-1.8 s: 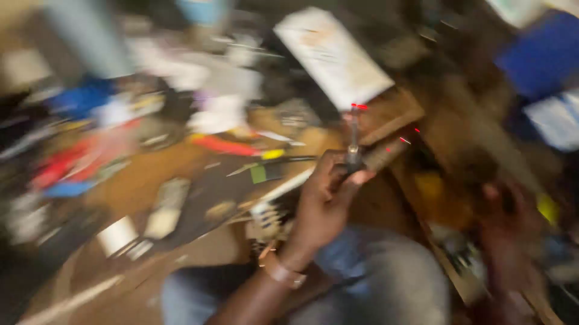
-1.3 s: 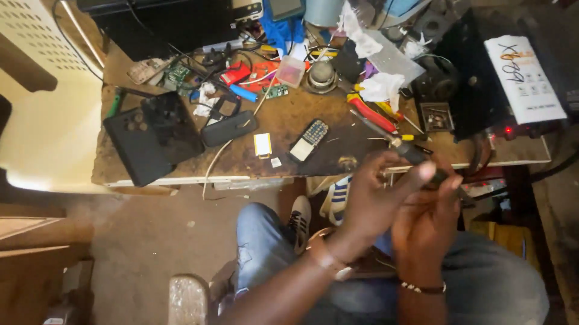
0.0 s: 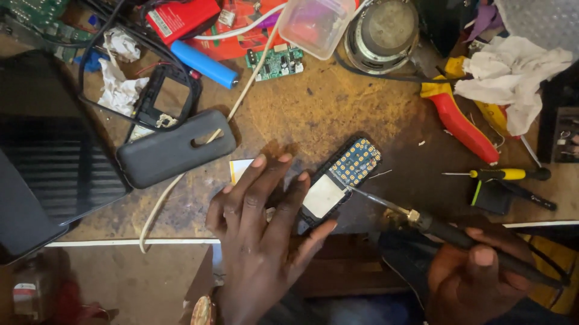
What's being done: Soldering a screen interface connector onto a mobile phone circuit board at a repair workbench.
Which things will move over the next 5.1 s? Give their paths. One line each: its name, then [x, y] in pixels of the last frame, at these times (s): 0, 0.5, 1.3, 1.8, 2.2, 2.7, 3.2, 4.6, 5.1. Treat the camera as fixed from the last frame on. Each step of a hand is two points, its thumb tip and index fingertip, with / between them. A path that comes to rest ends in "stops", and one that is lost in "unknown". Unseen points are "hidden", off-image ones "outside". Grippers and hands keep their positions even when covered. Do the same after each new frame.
right hand: [485, 254]/[478, 240] [481, 254]/[482, 243] [479, 250]/[471, 238] [477, 250]/[471, 236] [476, 249]/[469, 237] [476, 251]/[468, 236] [476, 249]/[468, 234] [485, 255]/[481, 236] [477, 246]/[465, 233]

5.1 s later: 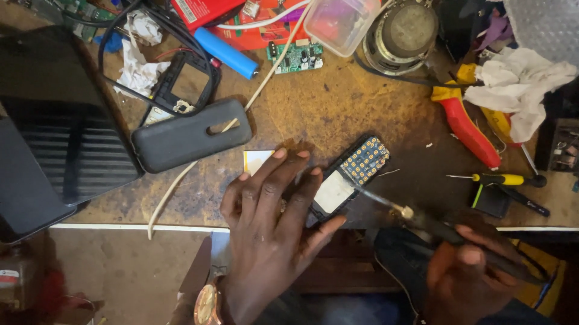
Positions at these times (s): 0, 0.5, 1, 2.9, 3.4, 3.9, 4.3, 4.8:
soldering iron with black handle: [436, 227] [438, 228] [433, 228] [475, 239] [436, 223] [435, 219] [430, 221] [489, 230]
left hand: [345, 214]/[319, 176] [353, 224]/[313, 196] [353, 224]/[312, 196] [326, 204]/[374, 179] [344, 235]/[360, 159] [347, 236]/[358, 159] [349, 235]/[357, 161] [348, 250]/[372, 149]
right hand: [477, 246]/[464, 234] [470, 253]/[469, 241] [458, 248]/[458, 234] [536, 260]/[534, 246] [493, 235]/[475, 226] [486, 231]/[449, 227] [482, 233]/[450, 226] [547, 255]/[532, 205]

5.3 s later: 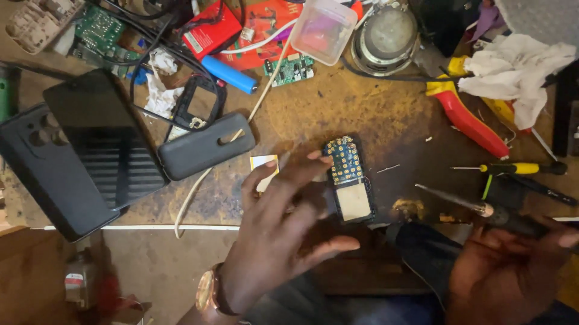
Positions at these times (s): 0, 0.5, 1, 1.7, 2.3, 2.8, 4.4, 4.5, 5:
soldering iron with black handle: [509, 220] [510, 219] [507, 216] [508, 215] [512, 216] [506, 218] [470, 236] [475, 239] [472, 234]
opened keypad phone with blue circuit board: [349, 181] [342, 179] [357, 176] [357, 177] [357, 177] [357, 177] [366, 179] stops
small white-framed LCD screen with ribbon connector: [265, 172] [265, 172] [265, 172] [265, 172] [268, 181] [321, 168] [350, 200] [350, 202] [354, 203]
left hand: [358, 245]/[323, 211] [346, 234]/[334, 203] [338, 212]/[320, 151] [271, 187]/[264, 147] [249, 183]/[237, 174] [338, 187]/[336, 163] [365, 195]/[358, 182] [365, 199]/[356, 184] [367, 202]/[359, 186]
right hand: [567, 239]/[547, 216] [569, 238]/[549, 209] [559, 241]/[551, 216] [542, 234]/[538, 214] [574, 239]/[554, 209] [569, 240]/[540, 216] [535, 258]/[498, 256] [542, 255]/[500, 253] [524, 239]/[533, 245]

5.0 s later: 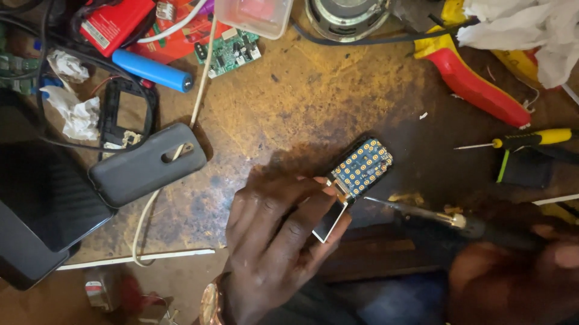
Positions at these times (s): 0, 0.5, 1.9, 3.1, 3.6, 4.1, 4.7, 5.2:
soldering iron with black handle: [484, 229] [475, 230] [468, 225] [486, 228] [468, 222] stops
right hand: [551, 232]/[565, 245] [558, 237]/[505, 254] [545, 246]/[529, 239] outside/[554, 237] [542, 241]/[546, 214] [543, 243]/[531, 227] [542, 248]/[527, 237] [541, 229]/[535, 256]

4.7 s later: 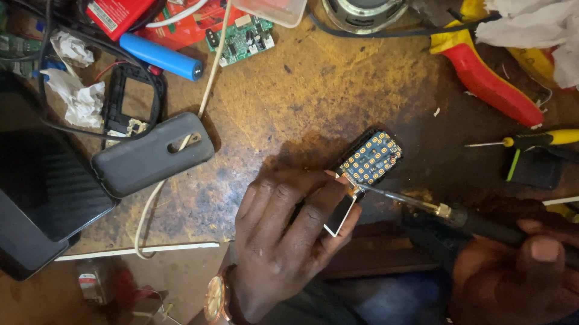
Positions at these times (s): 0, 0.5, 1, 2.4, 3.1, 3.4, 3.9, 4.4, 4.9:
soldering iron with black handle: [473, 223] [473, 225] [474, 225] [469, 220] [466, 218] stops
right hand: [546, 249]/[530, 238] [547, 230]/[542, 257] [549, 240]/[516, 247] [539, 247]/[523, 235] [535, 245]/[517, 231] [531, 250]/[519, 229] [530, 243]/[518, 229] [525, 242]/[520, 233] [527, 245]/[521, 234]

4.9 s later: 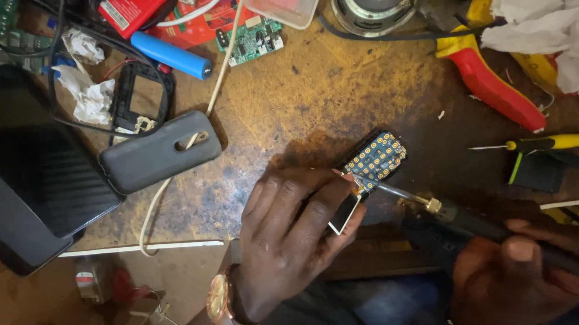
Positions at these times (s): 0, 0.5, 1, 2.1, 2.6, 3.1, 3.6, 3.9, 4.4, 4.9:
right hand: [527, 246]/[522, 236] [532, 246]/[522, 236] [533, 243]/[518, 227] [535, 242]/[513, 225] [531, 247]/[512, 243] [530, 248]/[523, 235] [533, 245]/[526, 235] [534, 239]/[513, 235] [536, 243]/[499, 229] [536, 241]/[518, 227]

